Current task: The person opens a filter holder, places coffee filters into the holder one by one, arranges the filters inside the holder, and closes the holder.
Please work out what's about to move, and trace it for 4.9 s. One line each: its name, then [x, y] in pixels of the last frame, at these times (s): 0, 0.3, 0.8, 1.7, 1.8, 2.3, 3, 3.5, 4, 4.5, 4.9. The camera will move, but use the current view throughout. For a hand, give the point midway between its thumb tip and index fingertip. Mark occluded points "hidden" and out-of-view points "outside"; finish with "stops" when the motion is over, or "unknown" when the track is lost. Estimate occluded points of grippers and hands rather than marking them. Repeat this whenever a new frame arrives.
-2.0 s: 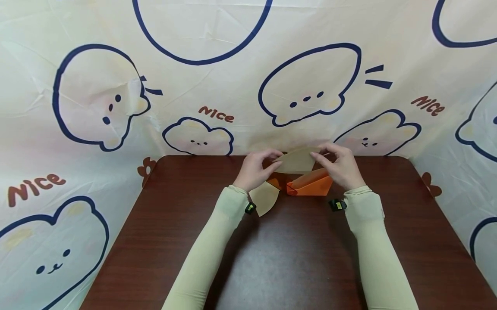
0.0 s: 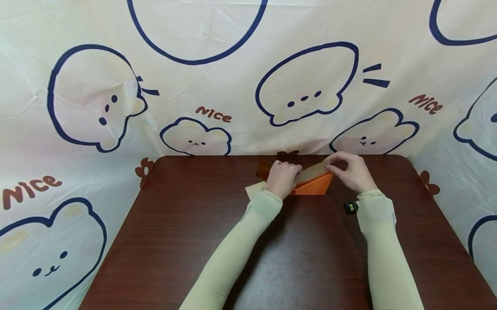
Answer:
brown paper coffee filter: [254, 190] [254, 190] [254, 190] [254, 190] [254, 190] [254, 190] [261, 197] [261, 197] [254, 192] [246, 168] [243, 155]
left hand: [293, 175] [293, 177] [294, 176] [292, 173] [291, 171] [265, 154] [250, 187] [251, 193] [248, 188] [241, 166] [233, 147]

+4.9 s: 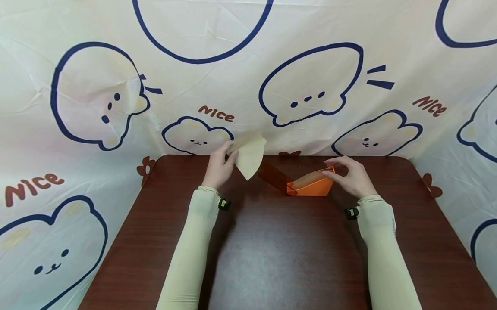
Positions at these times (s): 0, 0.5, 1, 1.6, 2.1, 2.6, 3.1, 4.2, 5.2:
brown paper coffee filter: [249, 155] [267, 153] [285, 156] [285, 155] [282, 154] [288, 159] [289, 160] [293, 162] [316, 170]
left hand: [235, 147] [250, 146] [268, 153] [273, 150] [267, 145] [269, 146] [267, 145] [279, 157] [300, 170]
right hand: [320, 168] [314, 154] [291, 165] [291, 165] [294, 165] [300, 161] [299, 159] [304, 155] [324, 161]

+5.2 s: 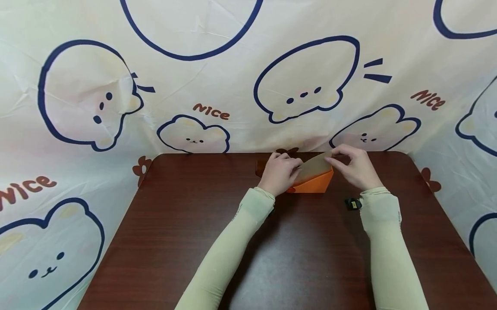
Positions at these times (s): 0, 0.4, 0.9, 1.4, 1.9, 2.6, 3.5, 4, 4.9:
left hand: [297, 168] [296, 171] [297, 174] [295, 175] [295, 177] [293, 177] [266, 166] [267, 167] [302, 172]
right hand: [321, 158] [321, 160] [318, 163] [317, 168] [316, 170] [316, 170] [321, 167] stops

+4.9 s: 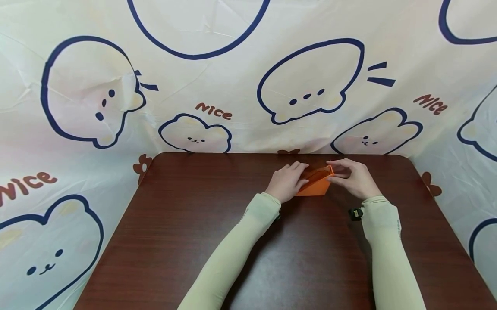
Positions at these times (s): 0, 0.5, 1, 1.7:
orange filter holder with hinged lid: [313, 183] [314, 182] [310, 181] [292, 181]
left hand: [304, 173] [307, 176] [303, 176] [286, 176]
right hand: [323, 171] [323, 173] [317, 172] [299, 172]

